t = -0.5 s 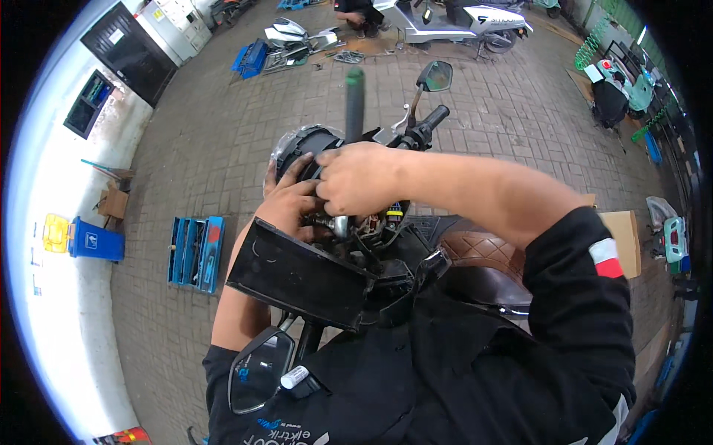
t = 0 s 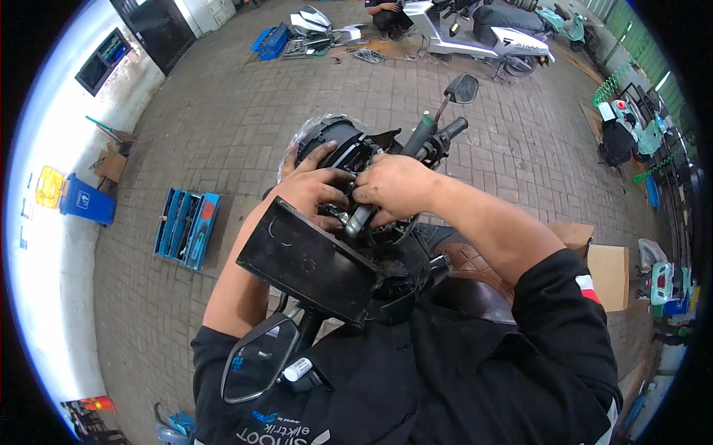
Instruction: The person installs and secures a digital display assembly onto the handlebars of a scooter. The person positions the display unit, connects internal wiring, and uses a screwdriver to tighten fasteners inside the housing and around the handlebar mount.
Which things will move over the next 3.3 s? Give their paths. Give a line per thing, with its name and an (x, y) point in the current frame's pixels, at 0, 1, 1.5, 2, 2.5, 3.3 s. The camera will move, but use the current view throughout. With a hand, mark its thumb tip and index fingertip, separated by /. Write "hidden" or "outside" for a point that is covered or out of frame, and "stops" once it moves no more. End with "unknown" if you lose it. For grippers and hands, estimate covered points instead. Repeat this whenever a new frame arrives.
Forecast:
ratchet wrench with black and green handle: (409, 151) (410, 148) (374, 146) (399, 138) (418, 154) (405, 144)
left hand: (332, 226)/(347, 204) (333, 226)/(349, 203) (334, 221)/(355, 185) (330, 224)/(344, 204) (330, 224)/(348, 203) (325, 222)/(342, 203)
right hand: (378, 223)/(370, 203) (378, 222)/(373, 203) (357, 212)/(360, 208) (374, 215)/(369, 203) (375, 225)/(366, 207) (374, 221)/(368, 202)

